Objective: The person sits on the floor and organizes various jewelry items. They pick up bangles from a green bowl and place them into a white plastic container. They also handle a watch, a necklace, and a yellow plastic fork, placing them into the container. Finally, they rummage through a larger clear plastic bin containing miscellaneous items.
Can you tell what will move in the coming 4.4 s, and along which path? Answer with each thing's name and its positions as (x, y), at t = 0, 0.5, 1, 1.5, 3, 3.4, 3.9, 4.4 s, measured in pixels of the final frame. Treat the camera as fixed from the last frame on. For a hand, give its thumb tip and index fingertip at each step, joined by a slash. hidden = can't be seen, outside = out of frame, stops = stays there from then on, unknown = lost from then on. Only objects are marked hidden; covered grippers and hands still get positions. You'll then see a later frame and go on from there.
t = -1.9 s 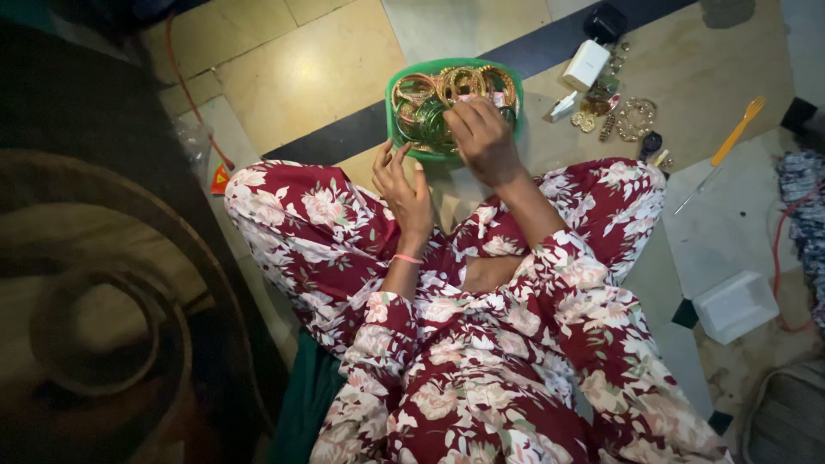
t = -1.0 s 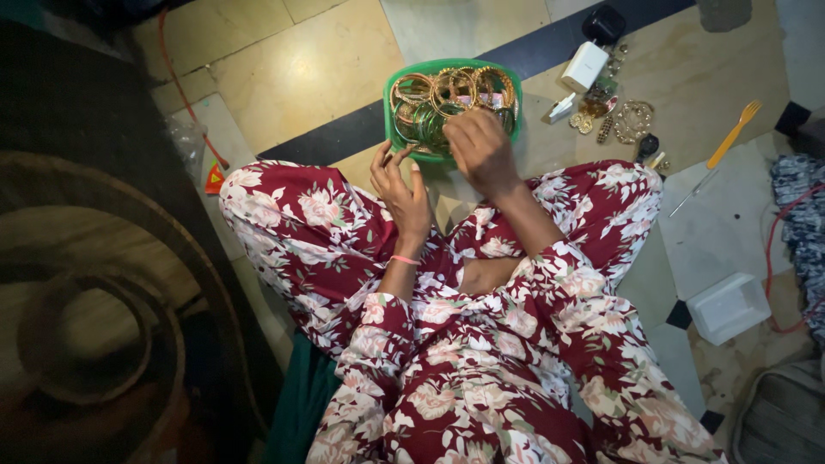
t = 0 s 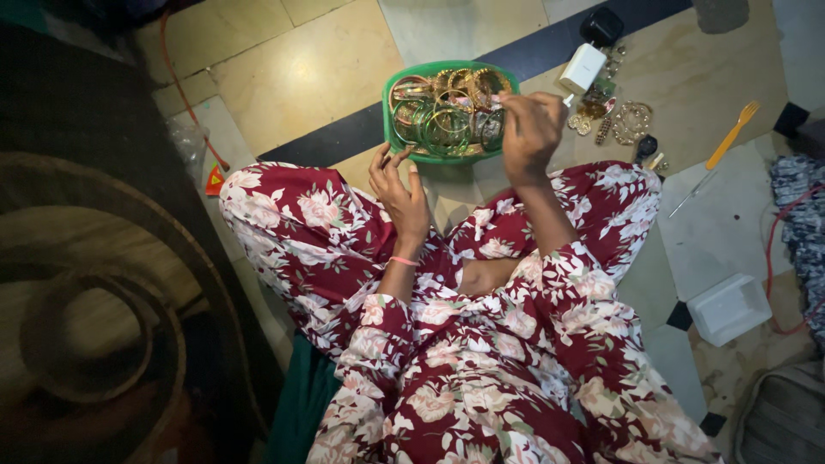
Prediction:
thin silver bangle: hidden (499, 80) (549, 44) (552, 59) hidden hidden hidden hidden
beaded gold bangles: (630, 122) (630, 122) (630, 122) (630, 122) (630, 122) (625, 108) (671, 98) (487, 188)
left hand: (413, 169)/(406, 154) (413, 169)/(407, 154) (414, 171)/(405, 154) (418, 170)/(410, 152) (607, 188)/(619, 164) (610, 175)/(614, 155) (572, 190)/(573, 162) (478, 200)/(474, 191)
right hand: (506, 104)/(504, 100) (507, 113)/(498, 99) (546, 95)/(547, 74) (540, 83)/(535, 65) (669, 118)/(672, 111) (626, 108)/(640, 92) (662, 102)/(672, 93) (491, 188)/(494, 169)

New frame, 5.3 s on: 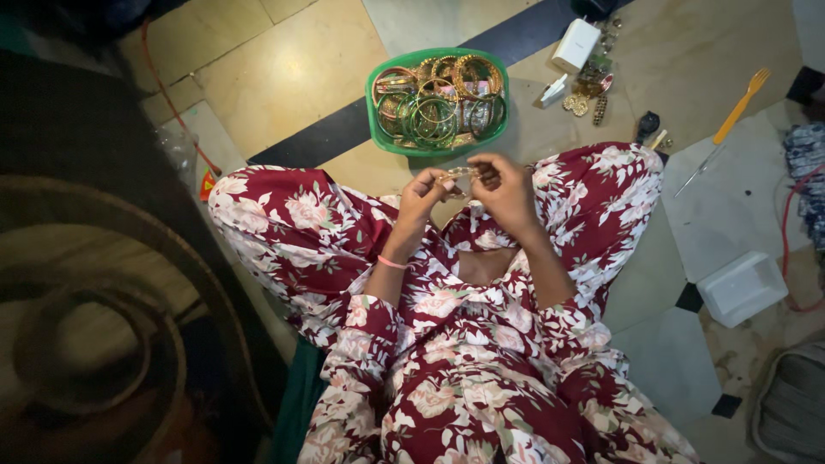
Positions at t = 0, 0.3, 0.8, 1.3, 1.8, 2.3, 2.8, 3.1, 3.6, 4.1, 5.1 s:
green bowl of bangles: (437, 102) (437, 102) (437, 102) (437, 102) (437, 102) (437, 102) (437, 102) (437, 102) (433, 98) (466, 76) outside
beaded gold bangles: (458, 175) (460, 179) (464, 170) (463, 181) (484, 134) (478, 116) (485, 118) (563, 33) stops
left hand: (448, 184)/(450, 181) (444, 179)/(439, 167) (441, 179)/(433, 161) (454, 196)/(447, 162) (464, 140)/(459, 124) (471, 120)/(466, 97) (491, 151)/(490, 134) (504, 180)/(494, 182) (362, 128)/(362, 117) (389, 104)/(388, 89) (468, 56)/(460, 43)
right hand: (472, 180)/(472, 161) (478, 178)/(475, 163) (479, 165)/(478, 148) (478, 179)/(472, 164) (505, 127)/(504, 112) (494, 125)/(502, 106) (541, 143)/(547, 132) (569, 151)/(575, 144) (497, 121)/(497, 108) (529, 106)/(530, 98) (618, 87)/(634, 76)

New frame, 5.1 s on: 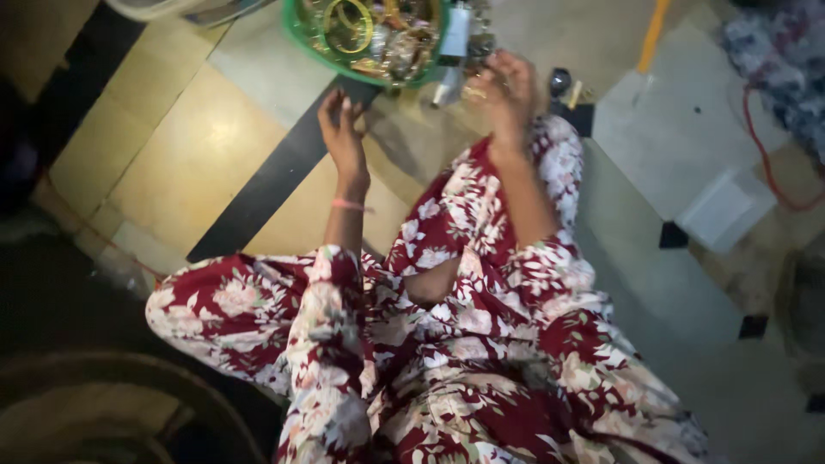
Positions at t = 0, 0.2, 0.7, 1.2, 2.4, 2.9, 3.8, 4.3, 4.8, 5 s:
green bowl of bangles: (366, 28) (366, 28) (366, 28) (366, 28) (386, 46) (403, 48) (424, 6) stops
white plastic container: (726, 209) (726, 209) (726, 154) (537, 78) (340, 172) (340, 172) (340, 172) (341, 173) (341, 180) (342, 180)
white charger block: (455, 34) (455, 34) (455, 34) (455, 34) (455, 34) (455, 34) (461, 36) (370, 155) (334, 170) (336, 168)
left hand: (345, 102)/(336, 91) (403, 133)/(386, 110) (500, 121)/(501, 103) (464, 169)/(452, 136) (339, 215)/(338, 214) (341, 217)/(339, 214) (344, 216)/(343, 213) (347, 223)/(346, 217) (326, 217)/(309, 198) (327, 217)/(312, 199)
right hand: (487, 79)/(500, 61) (660, 121)/(676, 107) (673, 180)/(690, 169) (536, 158)/(535, 148) (443, 70)/(439, 70) (427, 98)/(412, 96) (447, 60)/(478, 26) (377, 175)/(384, 156) (343, 182)/(328, 174) (344, 180)/(326, 173)

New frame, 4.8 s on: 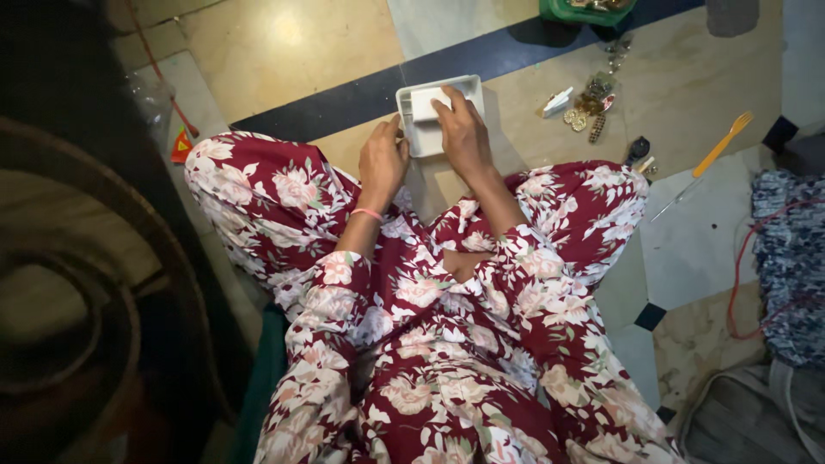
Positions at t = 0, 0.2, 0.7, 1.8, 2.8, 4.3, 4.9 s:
white plastic container: (440, 115) (440, 115) (443, 113) (455, 105) stops
black earbud case: (629, 17) (629, 17) (629, 17) (631, 61) (467, 89) stops
small white adapter: (557, 102) (557, 102) (557, 102) (557, 102) (557, 102) (565, 92) (540, 87)
left hand: (405, 140)/(400, 114) (406, 141)/(402, 116) (409, 136)/(399, 113) (420, 133)/(413, 99) (413, 140)/(410, 110) (419, 141)/(407, 115) (417, 141)/(404, 117)
right hand: (442, 117)/(433, 101) (442, 116)/(431, 100) (507, 105)/(504, 83) (619, 68)/(648, 66) (465, 119)/(474, 94) (542, 106)/(567, 85) (526, 112)/(557, 76)

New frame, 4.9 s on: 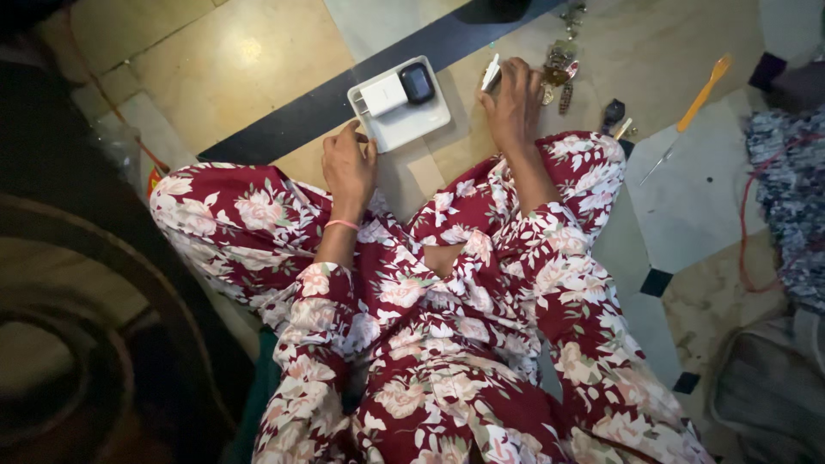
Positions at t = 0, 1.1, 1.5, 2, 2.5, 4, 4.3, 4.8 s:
small white adapter: (491, 72) (360, 104) stops
dark metallic earring cluster: (559, 58) (559, 58) (559, 58) (559, 58) (559, 58) (395, 124) (382, 132) (384, 134)
left hand: (373, 144)/(357, 122) (372, 144)/(352, 121) (371, 144)/(349, 121) (383, 139)/(372, 144) (426, 156)/(427, 152) (365, 146)/(356, 133) stops
right hand: (480, 99)/(503, 59) (371, 128)/(354, 93) (420, 126)/(417, 90) (607, 83)/(604, 84) (575, 61)/(574, 54) (409, 120)/(409, 113) (390, 122)/(390, 116) (387, 119)/(389, 116)

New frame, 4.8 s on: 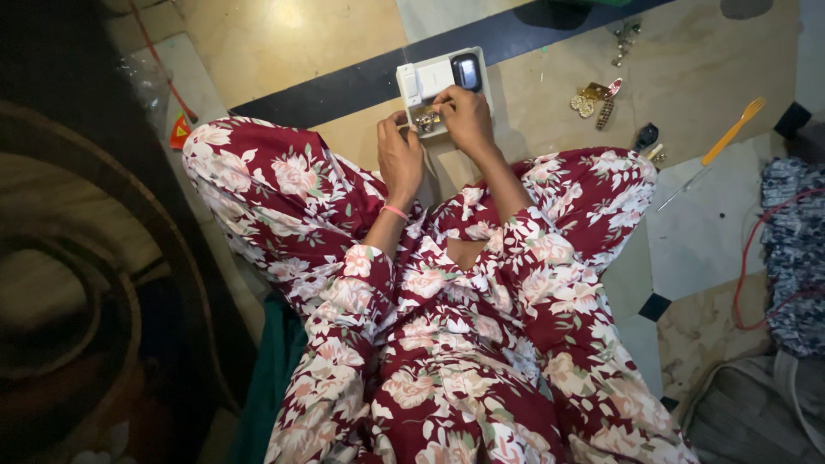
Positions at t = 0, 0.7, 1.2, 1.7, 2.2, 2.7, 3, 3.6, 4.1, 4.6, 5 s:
gold earrings on a card: (586, 101) (586, 101) (586, 101) (590, 97) (518, 96) (443, 112) stops
left hand: (412, 129)/(401, 115) (414, 129)/(396, 112) (447, 140)/(450, 122) (431, 133)/(425, 111) (416, 129)/(401, 113) (415, 130)/(402, 113) (416, 131)/(403, 112) (416, 130)/(404, 113) (417, 130)/(406, 112) (440, 133)/(434, 121) (443, 134)/(434, 116)
right hand: (436, 105)/(438, 103) (493, 99)/(497, 102) (622, 94)/(626, 80) (603, 98)/(604, 90) (530, 98)/(530, 88) (454, 112)/(453, 106) (453, 119)/(452, 115) (456, 109)/(452, 104) (454, 106)/(447, 100) stops

